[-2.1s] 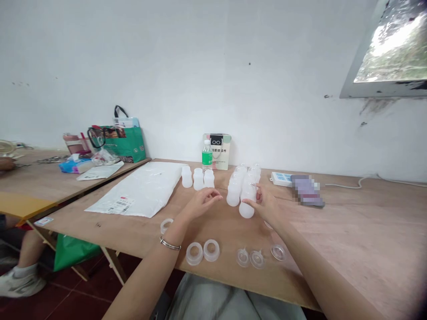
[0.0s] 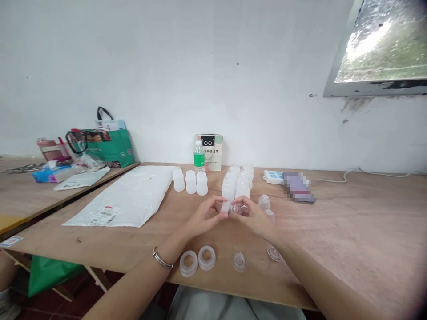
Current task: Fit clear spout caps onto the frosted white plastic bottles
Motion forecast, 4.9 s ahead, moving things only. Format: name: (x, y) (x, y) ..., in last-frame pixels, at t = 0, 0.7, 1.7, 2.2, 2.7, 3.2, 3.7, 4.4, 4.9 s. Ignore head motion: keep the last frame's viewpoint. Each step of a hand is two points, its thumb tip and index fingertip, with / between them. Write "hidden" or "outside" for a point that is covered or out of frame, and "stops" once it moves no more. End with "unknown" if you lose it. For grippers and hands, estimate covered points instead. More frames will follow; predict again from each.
frosted screw ring: (225, 208) (230, 210) (229, 211) (229, 215) (231, 219) (232, 215) (233, 217) (236, 213) (239, 211)
clear silicone spout: (236, 208) (233, 211) (229, 210) (227, 215) (227, 217) (227, 214) (227, 217) (231, 212) (237, 208)
frosted white plastic bottle: (202, 184) (202, 184) (202, 184) (202, 184) (202, 184) (202, 184) (202, 184) (206, 183) (220, 212)
left hand: (227, 214)/(226, 203) (229, 220)/(228, 204) (226, 213)/(225, 212) (225, 214)/(223, 216) (225, 216)/(220, 218) (225, 216)/(218, 220) (222, 217)/(218, 218) (210, 183)/(205, 173) (227, 212)/(225, 199)
right hand: (230, 214)/(234, 207) (232, 218)/(232, 206) (230, 215)/(231, 205) (227, 222)/(226, 208) (229, 228)/(227, 214) (229, 222)/(230, 209) (230, 226)/(229, 212) (233, 221)/(234, 208) (235, 219)/(240, 204)

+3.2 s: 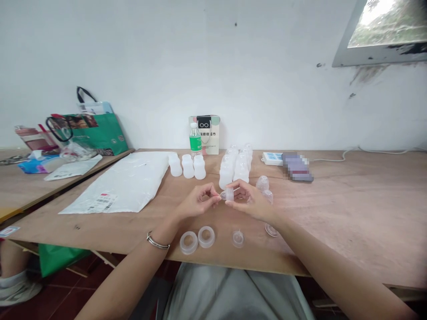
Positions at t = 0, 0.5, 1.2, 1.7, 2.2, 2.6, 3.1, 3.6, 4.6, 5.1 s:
frosted screw ring: (230, 196) (231, 198) (234, 194) (237, 191) (232, 194) (229, 193) stops
clear silicone spout: (225, 196) (224, 198) (229, 193) (235, 189) (231, 189) (229, 188) stops
frosted white plastic bottle: (199, 168) (199, 168) (203, 166) (217, 194) (235, 213) (229, 209) stops
left hand: (222, 197)/(216, 202) (220, 198)/(215, 200) (207, 166)/(202, 156) (225, 193)/(223, 181) (235, 227)/(242, 213) (227, 220)/(236, 210) stops
right hand: (227, 203)/(228, 190) (228, 207)/(227, 193) (231, 202)/(232, 189) (233, 199)/(238, 185) (231, 200)/(229, 186) (229, 198)/(229, 187) (220, 199)/(234, 187) (224, 199)/(235, 187) (231, 192)/(238, 180) (224, 198)/(234, 180)

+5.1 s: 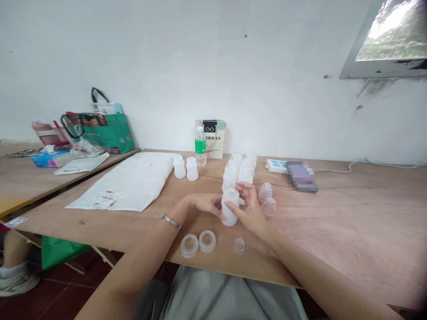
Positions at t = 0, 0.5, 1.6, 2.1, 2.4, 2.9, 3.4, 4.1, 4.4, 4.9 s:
clear dome cap: (269, 207) (269, 207) (269, 207) (269, 207) (269, 207) (269, 207) (269, 207) (269, 207) (266, 207) (262, 194)
right hand: (227, 202)/(237, 185) (228, 202)/(236, 185) (229, 202)/(235, 187) (230, 200)/(235, 186) (230, 201)/(235, 186) (230, 201)/(235, 186) (231, 201)/(236, 185) (271, 199)/(282, 196) (269, 209)/(275, 204) (262, 193)/(265, 189)

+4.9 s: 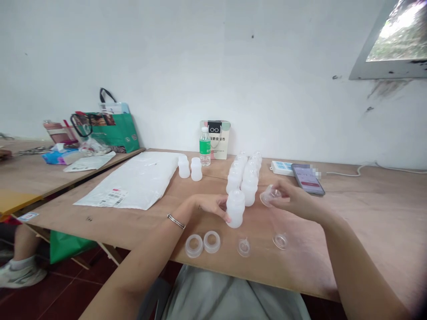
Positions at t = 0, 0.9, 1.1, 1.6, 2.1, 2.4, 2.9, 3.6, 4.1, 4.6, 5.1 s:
frosted screw ring: (236, 200) (233, 183) (229, 177) (232, 176) (229, 172) (226, 167) (217, 173) (221, 170) stops
clear silicone spout: (237, 193) (235, 174) (234, 167) (237, 168) (234, 164) (230, 160) (217, 166) (220, 164) stops
frosted white plastic bottle: (234, 214) (231, 194) (226, 189) (226, 189) (223, 184) (221, 177) (216, 181) (220, 179) stops
clear dome cap: (269, 196) (240, 164) (233, 160) (238, 166) (236, 162) (231, 159) (217, 165) (220, 163) stops
frosted screw ring: (211, 242) (211, 242) (211, 242) (211, 242) (211, 242) (211, 242) (211, 242) (211, 242) (218, 227) (228, 173) (236, 186)
clear silicone spout: (244, 247) (244, 247) (244, 247) (244, 247) (244, 247) (244, 247) (244, 247) (241, 247) (239, 222) (248, 176) (237, 186)
left hand: (232, 225)/(241, 217) (233, 204)/(240, 185) (232, 201)/(237, 181) (233, 201)/(235, 183) (231, 193)/(229, 177) (231, 183)/(228, 176) (223, 185)/(217, 174) (215, 198)/(211, 192) (219, 237)/(224, 227) (232, 178)/(231, 165) (239, 199)/(233, 177)
right hand: (269, 195)/(271, 191) (240, 174)/(234, 150) (235, 175)/(225, 150) (223, 179)/(228, 163) (217, 169)/(228, 154) (217, 171)/(226, 147) (253, 143)/(258, 120) (237, 257)/(241, 235) (245, 226)/(244, 226) (241, 180)/(247, 172) (244, 198)/(245, 182)

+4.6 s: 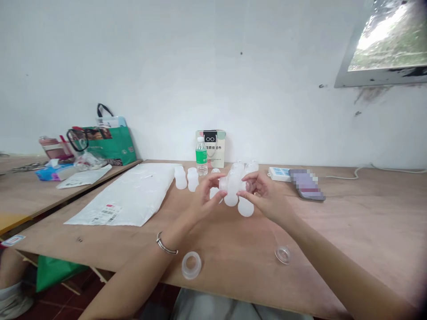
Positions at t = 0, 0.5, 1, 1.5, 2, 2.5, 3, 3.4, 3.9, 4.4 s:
frosted screw ring: (223, 185) (232, 198) (239, 202) (239, 201) (239, 202) (238, 203) (240, 208) (242, 208) (247, 196) (240, 205)
clear silicone spout: (244, 186) (234, 198) (236, 203) (234, 200) (233, 202) (232, 203) (238, 205) (247, 203) (259, 190) (249, 199)
frosted white plastic bottle: (193, 180) (193, 180) (193, 180) (193, 180) (193, 180) (193, 180) (193, 176) (197, 178) (230, 218) (220, 231)
left hand: (227, 190)/(226, 176) (236, 212)/(228, 189) (231, 208)/(237, 199) (229, 204)/(232, 201) (227, 198)/(229, 198) (227, 206)/(230, 204) (198, 178)/(189, 166) (199, 178)/(194, 172) (233, 221)/(242, 201) (218, 219)/(235, 195)
right hand: (237, 191)/(243, 183) (241, 210)/(241, 194) (239, 210)/(248, 195) (234, 208)/(236, 190) (239, 208)/(237, 192) (235, 211)/(235, 195) (238, 211)/(235, 198) (246, 217)/(244, 200) (259, 199)/(254, 183) (242, 217)/(237, 196)

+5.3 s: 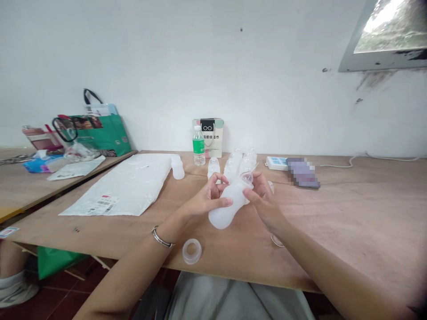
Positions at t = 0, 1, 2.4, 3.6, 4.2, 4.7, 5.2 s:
frosted screw ring: (244, 185) (239, 185) (231, 183) (220, 172) (192, 168) stops
clear silicone spout: (248, 178) (245, 179) (238, 176) (228, 165) (190, 161) stops
frosted white plastic bottle: (227, 205) (225, 202) (220, 200) (206, 186) (194, 178) stops
clear dome cap: hidden hidden (278, 160) (228, 165) (190, 160) stops
clear silicone spout: (277, 241) (277, 241) (277, 241) (277, 241) (277, 241) (267, 221) (254, 195)
left hand: (231, 201)/(225, 185) (234, 206)/(222, 187) (231, 200)/(231, 177) (214, 187)/(214, 161) (198, 176)/(188, 163) (194, 197)/(189, 192) unknown
right hand: (243, 186)/(245, 179) (241, 188)/(245, 172) (279, 159)/(276, 154) (237, 182)/(246, 150) (275, 161)/(274, 164) unknown

